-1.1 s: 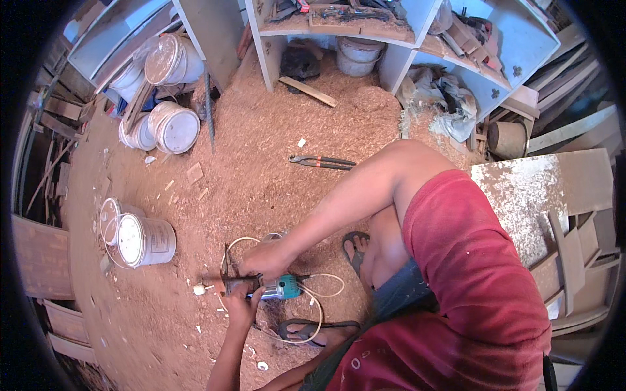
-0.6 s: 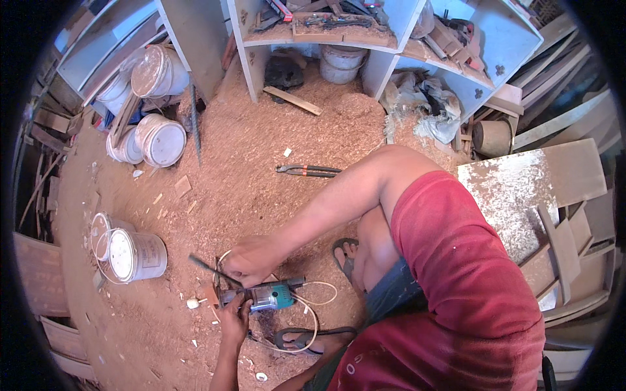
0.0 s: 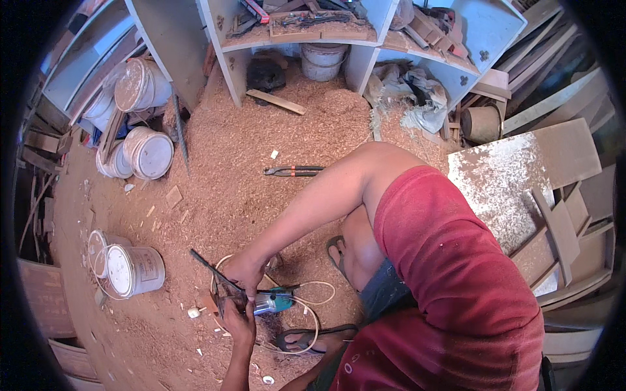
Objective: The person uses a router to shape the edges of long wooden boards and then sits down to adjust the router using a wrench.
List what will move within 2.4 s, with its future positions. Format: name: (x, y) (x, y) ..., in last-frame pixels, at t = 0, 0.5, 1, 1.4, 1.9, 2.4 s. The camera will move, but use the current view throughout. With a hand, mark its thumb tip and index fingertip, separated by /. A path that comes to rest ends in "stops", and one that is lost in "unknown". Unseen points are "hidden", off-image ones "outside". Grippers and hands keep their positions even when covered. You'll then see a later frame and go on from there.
long dark metal wrench: (219, 275) (217, 276) (211, 301) (211, 280) (221, 273) (213, 299)
right hand: (250, 303)/(242, 293) (239, 291)/(230, 288) (219, 300)/(242, 304) (243, 302)/(244, 297) (239, 285)/(237, 274) (240, 301)/(237, 302)

